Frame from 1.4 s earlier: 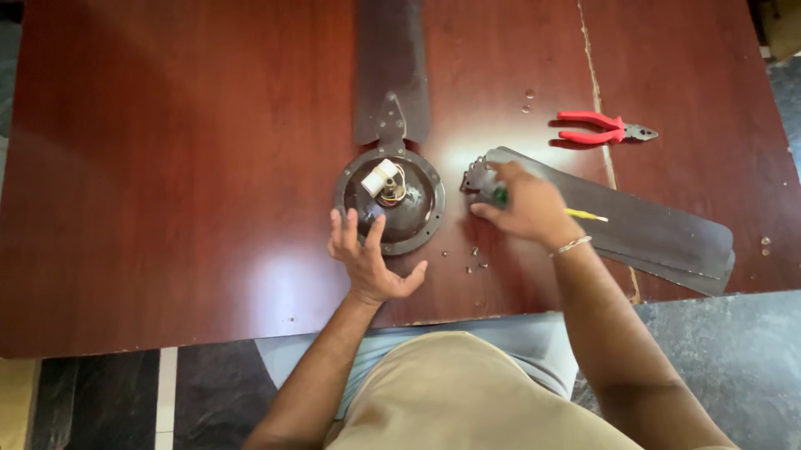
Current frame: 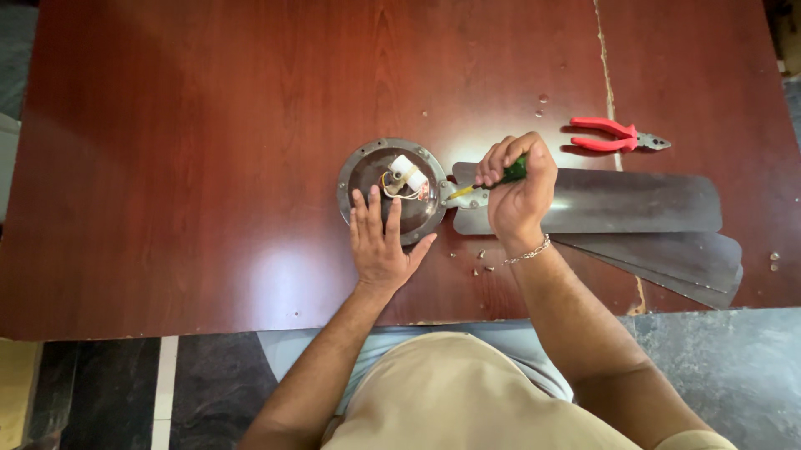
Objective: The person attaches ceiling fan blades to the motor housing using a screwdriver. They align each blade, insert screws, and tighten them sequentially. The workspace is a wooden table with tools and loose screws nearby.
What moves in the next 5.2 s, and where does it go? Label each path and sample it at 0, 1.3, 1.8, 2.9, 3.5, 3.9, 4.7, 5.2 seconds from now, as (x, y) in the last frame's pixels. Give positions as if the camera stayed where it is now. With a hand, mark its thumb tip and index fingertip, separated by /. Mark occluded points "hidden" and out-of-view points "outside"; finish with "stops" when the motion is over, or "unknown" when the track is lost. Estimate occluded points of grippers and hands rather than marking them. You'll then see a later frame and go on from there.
green and yellow screwdriver: (488, 180) (478, 187) (482, 193) (466, 177) (472, 169) (470, 170) (477, 175) (483, 180)
right hand: (542, 149)/(513, 164) (514, 154)/(495, 174) (520, 166)/(498, 182) (490, 150)/(481, 157) (500, 150)/(492, 139) (511, 145)/(491, 139) (535, 151)/(491, 156) (543, 155)/(507, 155)

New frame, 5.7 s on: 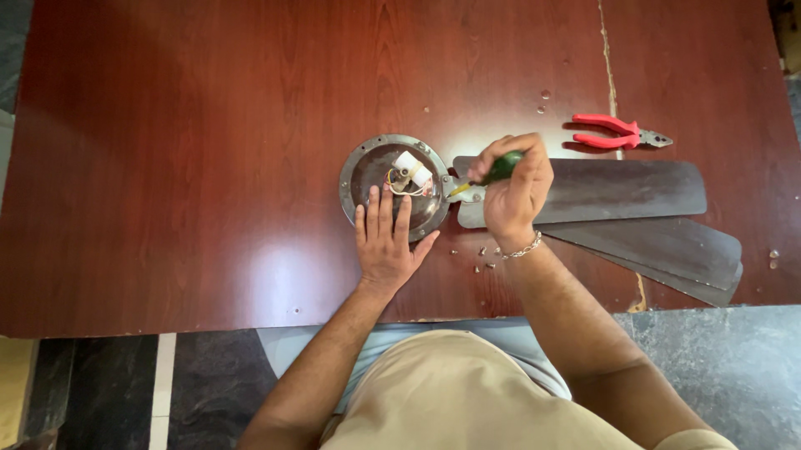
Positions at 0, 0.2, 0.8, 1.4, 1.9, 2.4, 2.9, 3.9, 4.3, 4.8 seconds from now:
green and yellow screwdriver: (483, 179) (489, 188) (508, 213) (507, 207) (508, 208) (525, 250) (532, 246) (485, 159) (483, 158) (481, 150)
small metal screw: (447, 196) (447, 196) (446, 196) (444, 195) (447, 195) (456, 224) (464, 251) stops
right hand: (545, 161)/(502, 160) (572, 174)/(501, 164) (450, 201)/(451, 198) (456, 210)/(444, 189) (455, 202)/(450, 193) (477, 247)/(469, 240) (472, 240)/(484, 236) (554, 112)/(509, 138) (543, 119)/(497, 134) (533, 104)/(494, 124)

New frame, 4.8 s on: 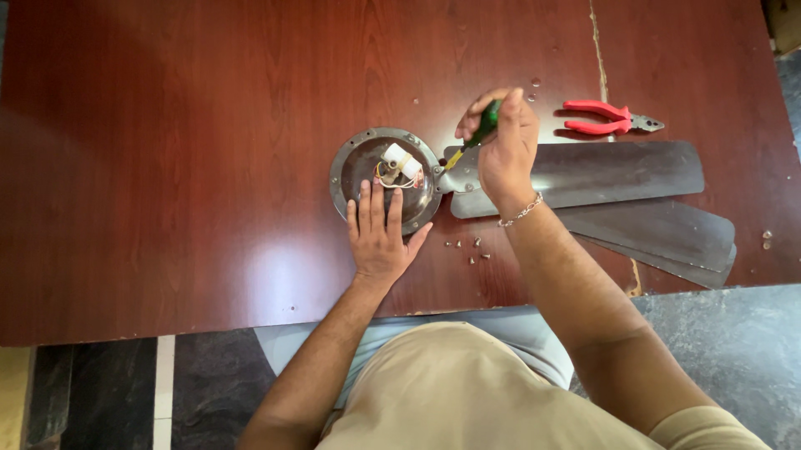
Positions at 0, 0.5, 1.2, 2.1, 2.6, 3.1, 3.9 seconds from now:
right hand: (521, 93)/(482, 114) (535, 96)/(492, 125) (530, 102)/(495, 120) (524, 111)/(491, 126) (521, 116)/(490, 130) (523, 116)/(492, 130) (508, 115)/(481, 130)

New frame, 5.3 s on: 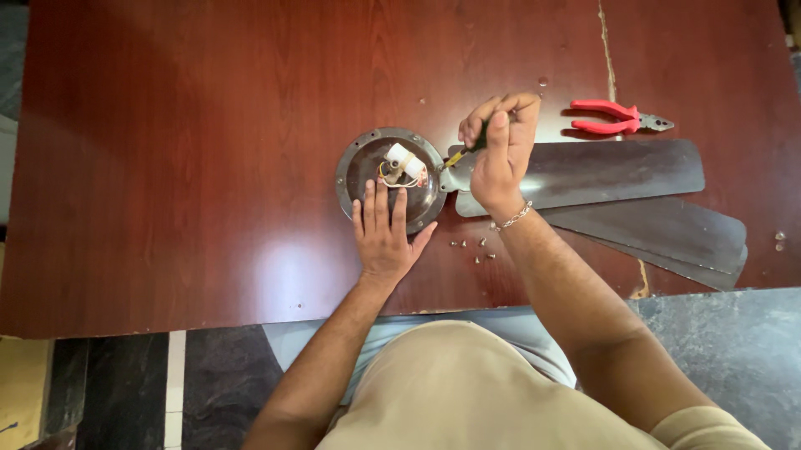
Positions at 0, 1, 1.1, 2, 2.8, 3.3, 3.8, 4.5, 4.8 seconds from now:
green and yellow screwdriver: (471, 148) (477, 136) (480, 138) (515, 138) (498, 175) (498, 178) (497, 174) (520, 251) (565, 158)
small metal screw: (443, 167) (445, 166) (444, 166) (443, 169) (440, 167) (439, 169) (439, 166) (456, 224) (463, 247)
left hand: (433, 222)/(400, 187) (433, 222)/(399, 188) (433, 222)/(400, 188) (433, 224)/(399, 188) (434, 224)/(400, 188) (434, 224)/(400, 188) (433, 224)/(398, 188) (436, 229)/(397, 188) (406, 231)/(361, 184)
right hand: (506, 115)/(496, 108) (532, 105)/(490, 103) (531, 108)/(496, 103) (465, 125)/(476, 124) (455, 179)/(444, 166) (443, 172)/(449, 165) (452, 178)/(440, 166) (467, 261)/(463, 239) (501, 225)/(483, 135)

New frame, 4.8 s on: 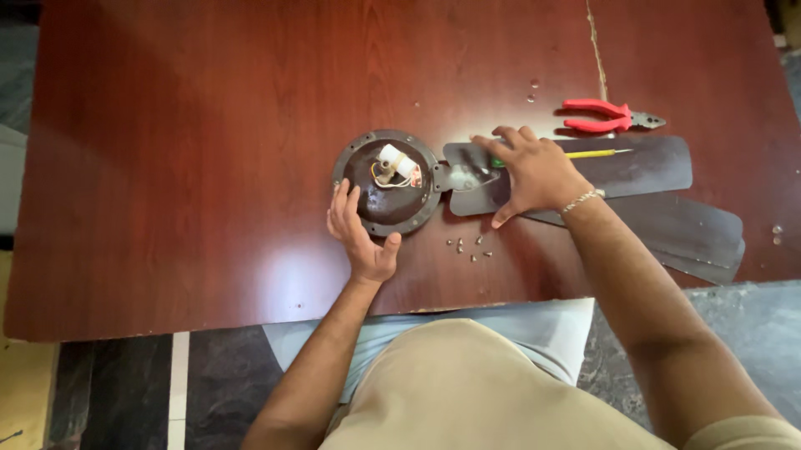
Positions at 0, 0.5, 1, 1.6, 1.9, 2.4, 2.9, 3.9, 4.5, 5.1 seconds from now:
dark grey fan blade: (567, 171) (603, 189) (602, 182) (602, 182) (602, 182) (602, 182) (602, 182) (601, 179) (603, 183) (579, 179)
green and yellow screwdriver: (559, 156) (584, 171) (520, 224) stops
left hand: (402, 232)/(357, 187) (412, 222)/(362, 183) (395, 261)/(391, 249) (406, 249)/(407, 242) (430, 250)/(429, 248) (443, 246)/(439, 241) (414, 216)/(366, 179) (416, 230)/(338, 179) stops
right hand: (497, 224)/(477, 135) (510, 216)/(516, 139) (479, 225)/(471, 198) (472, 241)/(465, 227) (476, 248)/(473, 238) (474, 243)/(472, 232) (426, 222)/(436, 171) (523, 215)/(519, 132) (531, 220)/(517, 141) (526, 220)/(496, 155)

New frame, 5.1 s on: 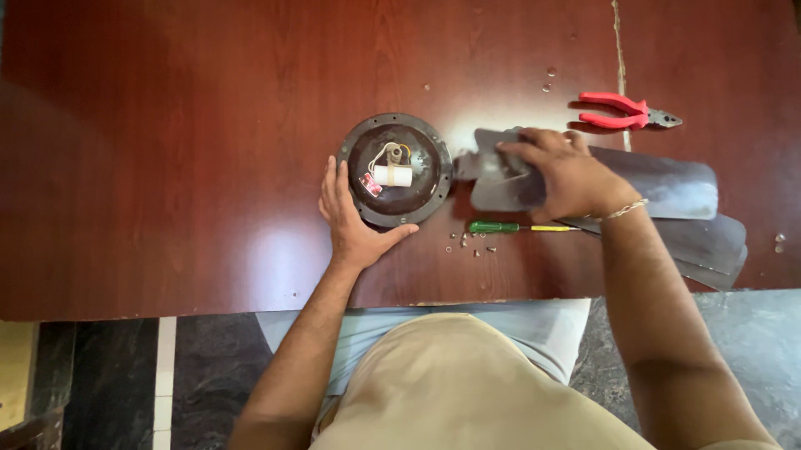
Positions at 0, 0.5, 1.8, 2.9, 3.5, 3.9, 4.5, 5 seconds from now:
small metal screw: (453, 235) (453, 235) (453, 235) (450, 150) (456, 150) (446, 155) stops
right hand: (531, 219)/(505, 149) (515, 220)/(490, 155) (484, 219)/(482, 172) (459, 152)/(456, 147) (464, 153)/(460, 146) (450, 160)/(446, 154) (446, 161)/(452, 156) (443, 163)/(454, 158)

